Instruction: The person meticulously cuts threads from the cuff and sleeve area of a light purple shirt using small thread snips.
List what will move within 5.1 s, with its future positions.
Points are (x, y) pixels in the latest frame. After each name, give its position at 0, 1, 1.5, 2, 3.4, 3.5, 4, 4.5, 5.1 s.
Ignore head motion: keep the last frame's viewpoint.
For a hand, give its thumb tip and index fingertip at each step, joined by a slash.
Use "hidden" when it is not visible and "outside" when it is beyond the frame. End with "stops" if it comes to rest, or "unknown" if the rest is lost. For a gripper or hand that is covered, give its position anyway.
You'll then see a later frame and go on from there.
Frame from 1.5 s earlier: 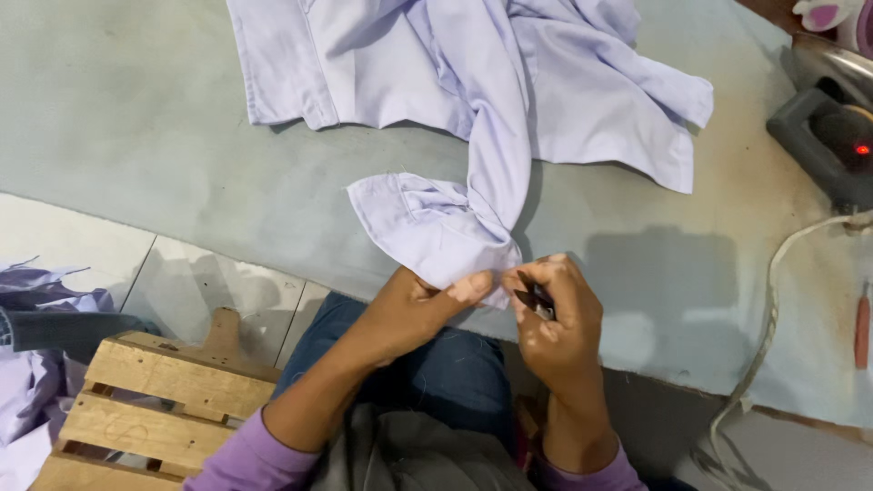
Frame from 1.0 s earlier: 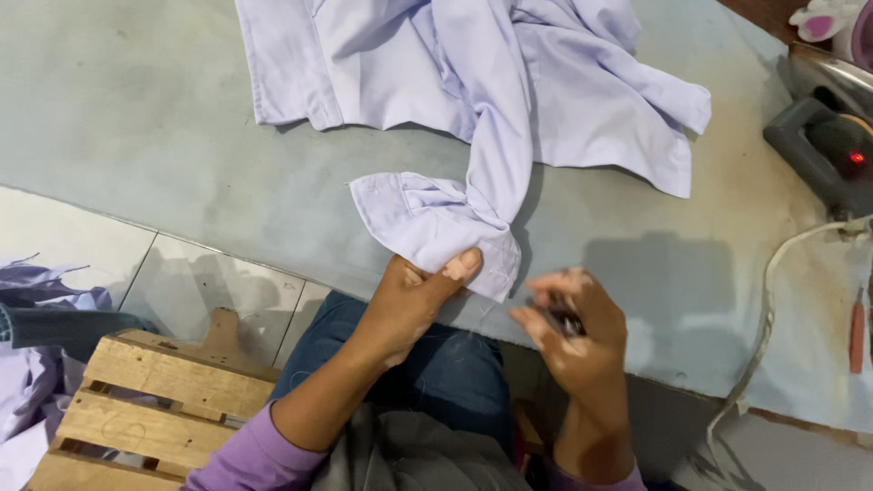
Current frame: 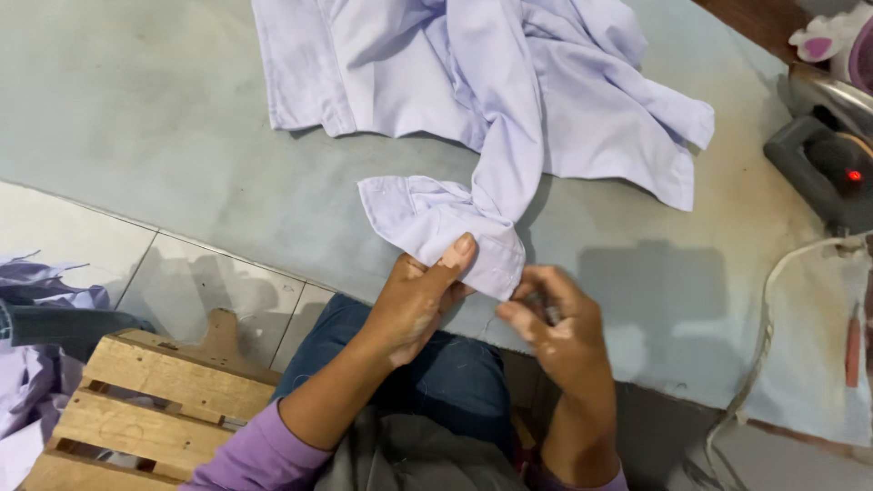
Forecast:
light purple shirt: (484, 93) (485, 92) (485, 94) (499, 94) (459, 62) stops
black thread snips: (542, 303) (532, 293) (556, 295) (574, 292) (582, 265) (549, 276) (555, 307) (541, 268) (548, 262)
left hand: (477, 247)/(485, 229) (475, 251)/(487, 256) (479, 251)/(491, 257) (529, 298)/(553, 287) (502, 242)/(518, 240) (504, 248)/(520, 243) (502, 225)/(509, 233) (496, 236)/(508, 223) (503, 240)/(512, 228)
right hand: (495, 311)/(507, 294) (518, 310)/(529, 285) (524, 312)/(535, 290) (540, 298)/(541, 310) (547, 265)/(563, 263) (503, 277)/(544, 256) (542, 315)/(536, 303) (523, 271)/(528, 277) (537, 265)/(535, 283)

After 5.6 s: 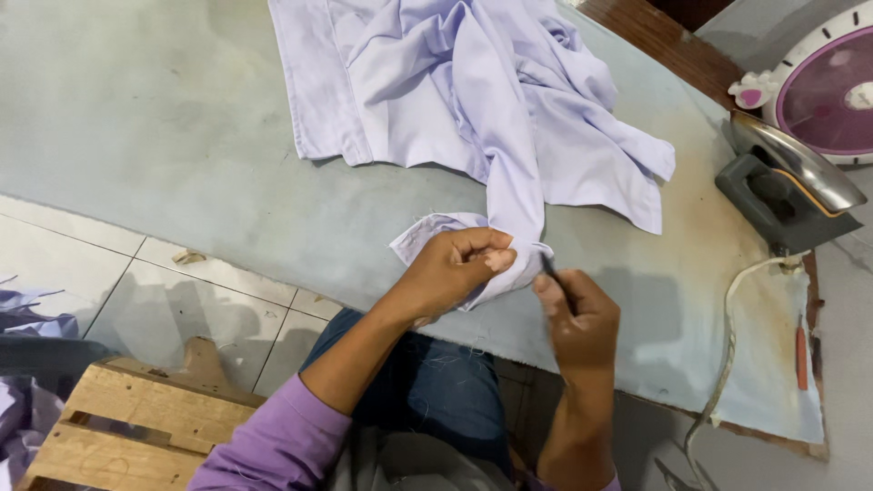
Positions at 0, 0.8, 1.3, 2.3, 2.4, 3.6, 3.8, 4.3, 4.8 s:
light purple shirt: (471, 105) (476, 105) (498, 99) (513, 101) (514, 101) (514, 104) (510, 103) (519, 102) (513, 100)
black thread snips: (555, 280) (575, 279) (559, 259) (586, 257) (593, 235) (566, 257) (535, 263) (576, 284) (564, 240)
left hand: (505, 265)/(516, 251) (511, 269)/(519, 259) (507, 260)/(508, 261) (508, 236)/(509, 241) (510, 235)/(511, 241) (531, 254)/(532, 256) (525, 252)/(527, 251) (514, 230)/(514, 227) (514, 238)/(513, 230)
right hand: (545, 285)/(541, 293) (539, 278)/(560, 254) (544, 266)/(551, 265) (573, 289)/(572, 261) (583, 257)/(585, 236) (553, 263)/(548, 248) (540, 257)/(534, 248) (563, 311)/(547, 284) (558, 254)/(563, 252)

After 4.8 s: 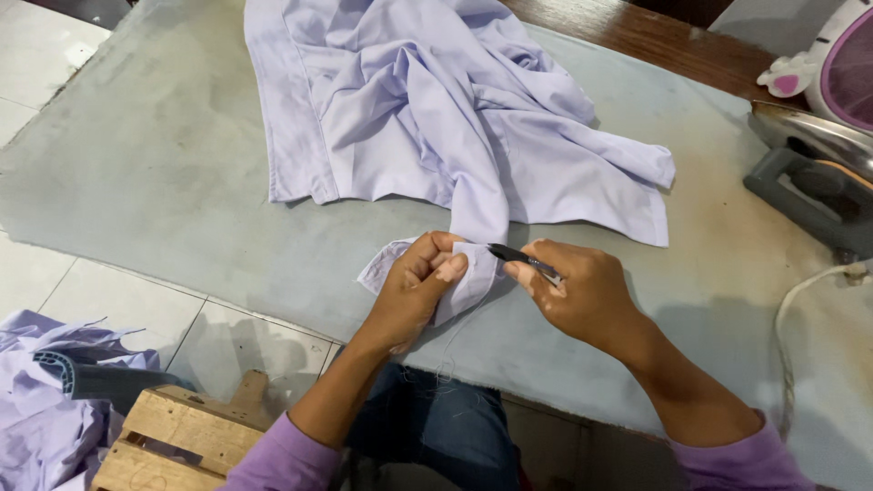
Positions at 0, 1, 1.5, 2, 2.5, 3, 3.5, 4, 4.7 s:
black thread snips: (522, 259) (512, 275) (524, 305) (507, 328) (515, 267) (512, 270) (515, 274) (504, 406) (513, 272)
left hand: (465, 261)/(470, 253) (477, 275)/(483, 271) (464, 260)/(469, 256) (453, 249)/(461, 251) (451, 251)/(458, 253) (455, 251)/(461, 253) (462, 256)/(466, 253) (452, 252)/(459, 251) (464, 257)/(469, 252)
right hand: (517, 274)/(525, 272) (493, 285)/(493, 264) (499, 329)/(504, 314) (486, 363)/(487, 330) (509, 288)/(518, 272) (503, 289)/(511, 276) (490, 296)/(504, 271) (517, 407)/(497, 412) (506, 287)/(519, 275)

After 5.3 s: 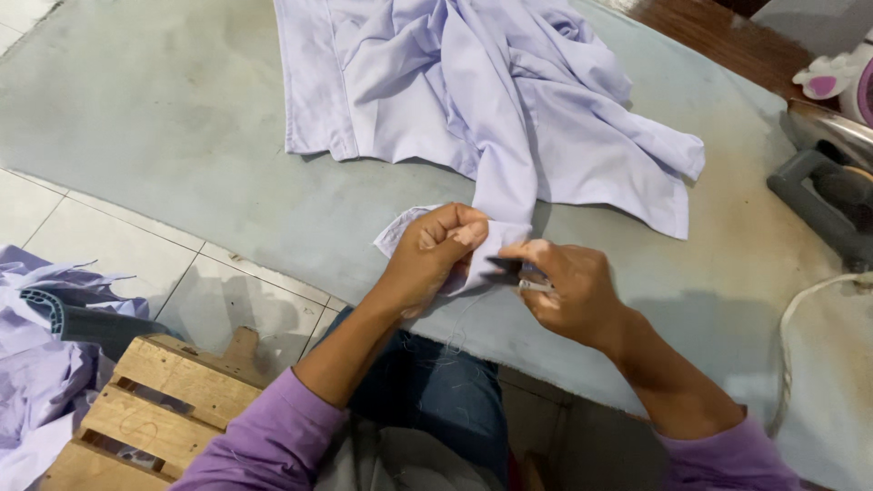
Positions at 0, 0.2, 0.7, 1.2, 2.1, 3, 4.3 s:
black thread snips: (517, 274) (523, 388) (503, 302) (521, 299) (569, 243) (554, 244) (552, 252)
left hand: (480, 235)/(487, 231) (478, 229)/(482, 236) (443, 200)/(453, 201) (440, 197)/(453, 196) (483, 229)/(490, 229) (477, 228)/(484, 228) (471, 277)/(425, 249)
right hand: (509, 281)/(510, 262) (519, 409)/(510, 403) (479, 325)/(483, 288) (500, 322)/(487, 309) (532, 253)/(540, 222) (535, 254)/(533, 257) (535, 275)/(533, 266)

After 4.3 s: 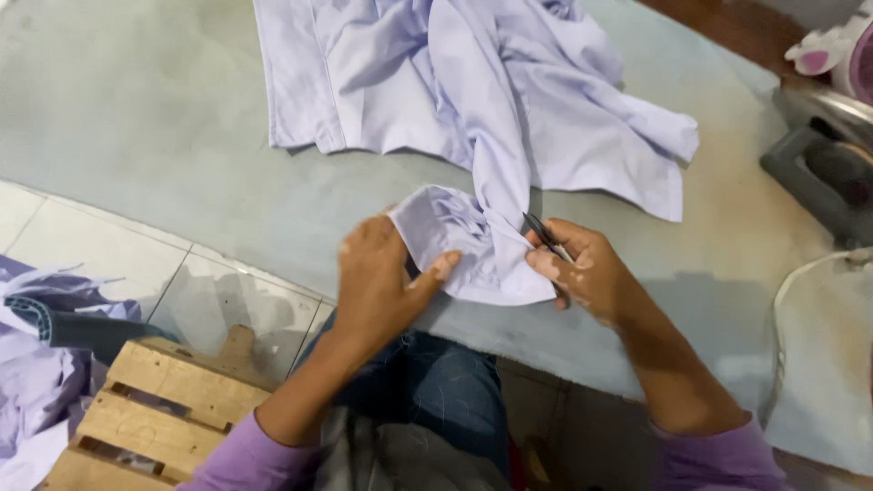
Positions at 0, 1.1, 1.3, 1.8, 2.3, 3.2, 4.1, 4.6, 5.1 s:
light purple shirt: (471, 98) (460, 85) (468, 81) (466, 81) (466, 86) (467, 91) (463, 94) stops
black thread snips: (547, 240) (572, 213) (583, 212) (538, 233) (546, 240) (553, 242) (498, 277) (496, 276) (504, 278)
long light purple thread: hidden hidden hidden hidden hidden (466, 299) (482, 310) stops
left hand: (465, 270)/(418, 243) (510, 346)/(522, 331) (539, 266)/(537, 257) (464, 217)/(469, 230) (467, 247)/(460, 247) (462, 360)/(462, 361) (483, 367)/(476, 372) stops
right hand: (530, 265)/(528, 255) (548, 239)/(542, 223) (556, 235)/(548, 228) (519, 244)/(521, 251) (521, 246)/(520, 247) (520, 245)/(529, 229) (511, 289)/(493, 268) (515, 284)/(491, 269) (514, 291)/(497, 267)

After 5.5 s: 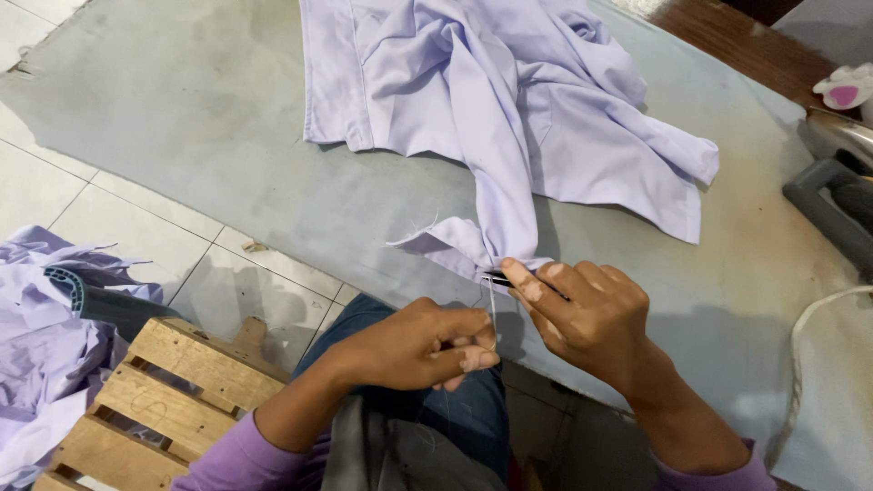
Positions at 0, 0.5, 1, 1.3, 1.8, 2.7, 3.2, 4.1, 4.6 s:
light purple shirt: (484, 106) (486, 108) (494, 106) (499, 110) (500, 108) (499, 112) stops
black thread snips: (513, 280) (528, 267) (557, 249) (554, 248) (548, 248) (549, 250) (551, 245) (590, 253) (557, 256)
long light purple thread: (492, 308) (493, 358) hidden hidden hidden hidden hidden hidden hidden
left hand: (487, 369)/(488, 369) (475, 385)/(489, 388) (492, 296)/(468, 259) (505, 337)/(504, 339) (506, 283)/(477, 257) (355, 312)/(353, 323) (242, 321)/(204, 357) (434, 229)/(419, 200) (514, 294)/(503, 294)
right hand: (520, 292)/(504, 270) (526, 281)/(531, 258) (550, 256)/(549, 243) (553, 258)/(552, 243) (546, 262)/(545, 246) (545, 259)/(545, 251) (544, 261)/(546, 249) (556, 253)/(562, 255) (535, 272)/(549, 275)

